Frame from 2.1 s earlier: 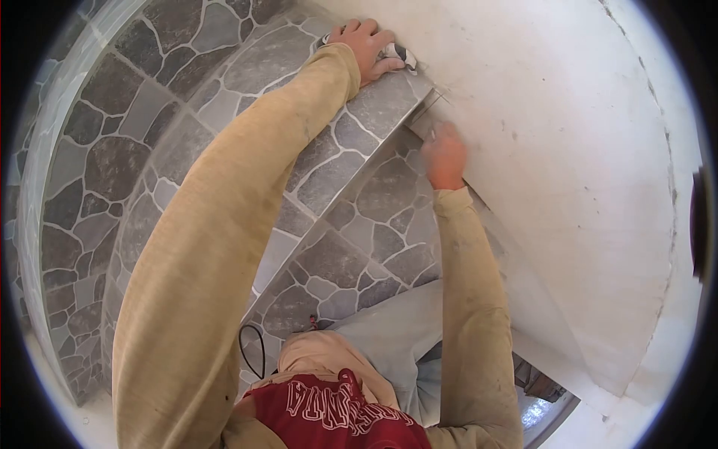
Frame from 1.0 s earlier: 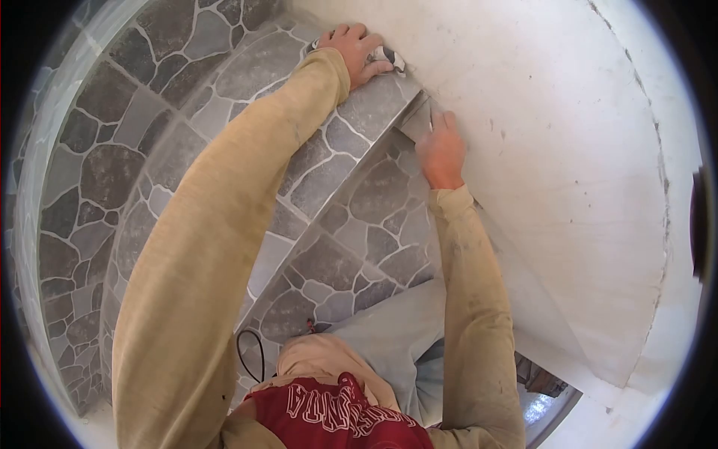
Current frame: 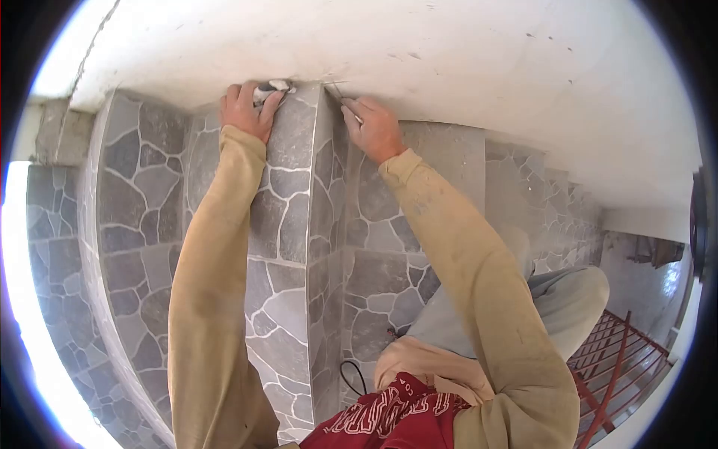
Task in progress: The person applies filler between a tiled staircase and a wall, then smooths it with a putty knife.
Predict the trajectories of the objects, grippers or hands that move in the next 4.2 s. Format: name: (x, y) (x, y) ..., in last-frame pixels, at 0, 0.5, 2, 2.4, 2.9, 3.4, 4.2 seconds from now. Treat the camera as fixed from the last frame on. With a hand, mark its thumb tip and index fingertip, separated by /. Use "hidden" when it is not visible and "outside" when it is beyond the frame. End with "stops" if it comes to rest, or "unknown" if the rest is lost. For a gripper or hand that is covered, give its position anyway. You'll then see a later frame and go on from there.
dark putty knife with white grip: (342, 103) (337, 99) (468, 79) (558, 100) (480, 70) (592, 103) (604, 105)
left hand: (280, 94)/(262, 86) (280, 94)/(263, 87) (470, 96)/(445, 68) (547, 107)/(553, 79) (492, 85)/(485, 45) (587, 127)/(607, 112) (604, 109)/(624, 102)
right hand: (350, 106)/(351, 100) (350, 111)/(348, 101) (515, 217)/(512, 202) (498, 272)/(493, 266) (508, 304)/(505, 297) (496, 313)/(495, 309) (483, 303)/(479, 301)

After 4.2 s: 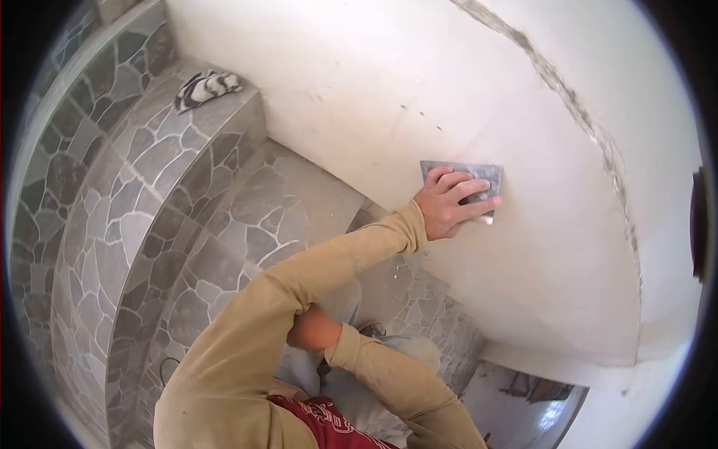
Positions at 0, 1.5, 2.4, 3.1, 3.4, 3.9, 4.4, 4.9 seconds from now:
dark putty knife with white grip: (462, 186) (345, 117) (275, 124) (322, 142) (296, 129) (282, 130) (340, 203) (302, 190)
left hand: (464, 193)/(486, 186) (334, 126)/(315, 103) (289, 146)/(271, 127) (323, 161)/(304, 133) (302, 147)/(280, 127) (290, 150)/(274, 128) (335, 222)/(326, 183) (206, 92)/(204, 74)
right hand: (284, 323)/(281, 319) (294, 317)/(286, 308) (295, 310)/(290, 303) (298, 309)/(288, 301) (301, 306)/(291, 297) (295, 301)/(284, 294) (305, 216)/(317, 201) (294, 194)/(305, 189)

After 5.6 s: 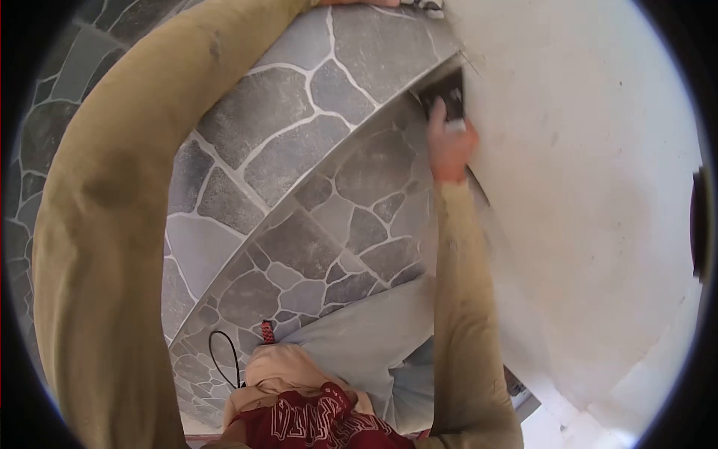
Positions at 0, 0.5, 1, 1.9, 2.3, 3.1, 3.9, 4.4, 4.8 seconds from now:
dark putty knife with white grip: (444, 97) (450, 109) (426, 102) (429, 100) (430, 101) (428, 95) (427, 99) stops
right hand: (443, 101)/(447, 105) (442, 110)/(446, 111) (417, 109)/(424, 108) (420, 112)/(425, 105) (422, 113)/(428, 102) (420, 107)/(424, 105) (419, 110)/(422, 102) (420, 114)/(423, 108) (422, 111)/(427, 101)

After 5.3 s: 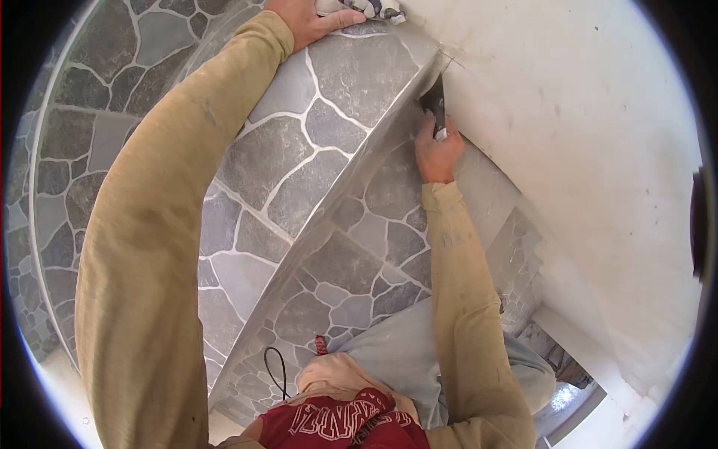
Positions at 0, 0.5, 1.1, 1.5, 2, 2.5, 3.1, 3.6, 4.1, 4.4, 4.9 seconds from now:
dark putty knife with white grip: (434, 103) (438, 108) (432, 106) (435, 107) (441, 102) (442, 93) (439, 85) (437, 83) (437, 84) stops
right hand: (427, 116)/(430, 104) (432, 119)/(433, 110) (429, 121)/(431, 109) (427, 117)/(431, 112) (431, 110)/(433, 108) (435, 102)/(439, 102) (437, 98)/(438, 98) (437, 97)/(436, 92) (435, 101)/(436, 93) stops

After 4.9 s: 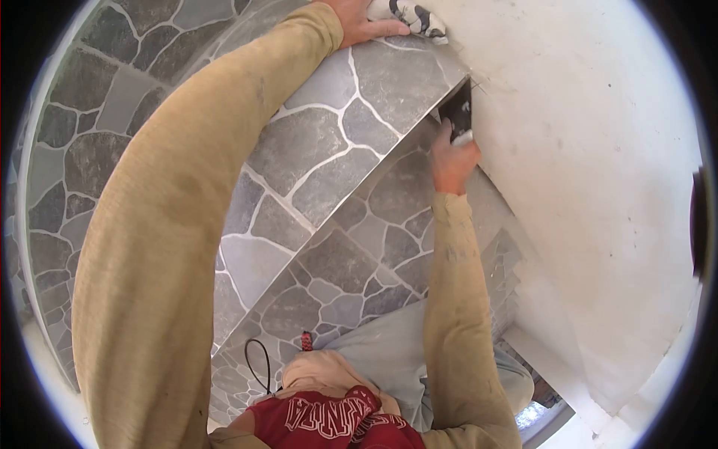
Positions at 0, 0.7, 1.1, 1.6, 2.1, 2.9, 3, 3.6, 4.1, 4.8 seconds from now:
dark putty knife with white grip: (458, 109) (456, 112) (457, 113) (483, 113) (475, 102) (461, 100) (465, 102) (491, 139) (476, 116) (477, 112)
right hand: (449, 120)/(450, 121) (445, 121)/(445, 121) (445, 120)/(450, 119) (459, 118)/(462, 122) (464, 112)/(465, 113) (455, 116)/(457, 114) (456, 118)/(458, 116) (485, 154)/(495, 145) (474, 137)/(475, 132) (476, 143)/(478, 130)

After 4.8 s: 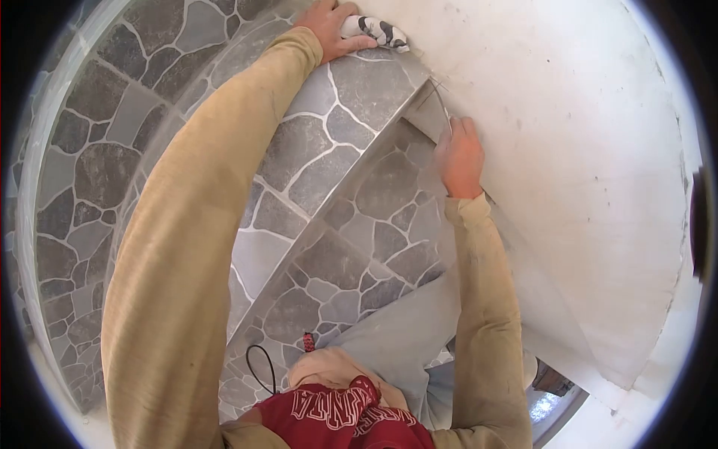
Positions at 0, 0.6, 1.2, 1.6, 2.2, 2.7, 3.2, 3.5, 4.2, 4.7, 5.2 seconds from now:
dark putty knife with white grip: (442, 108) (435, 127) (403, 131) (398, 124) (407, 121) (421, 115) (442, 141) (430, 140) (393, 113) (421, 107) (426, 105)
right hand: (445, 134)/(445, 123) (427, 146)/(428, 140) (393, 144)/(395, 139) (395, 144)/(394, 141) (400, 131)/(418, 120) (407, 128)/(425, 115) (418, 147)/(435, 135) (414, 143)/(427, 131) (390, 136)/(416, 114) (405, 128)/(425, 108) (422, 122)/(429, 113)

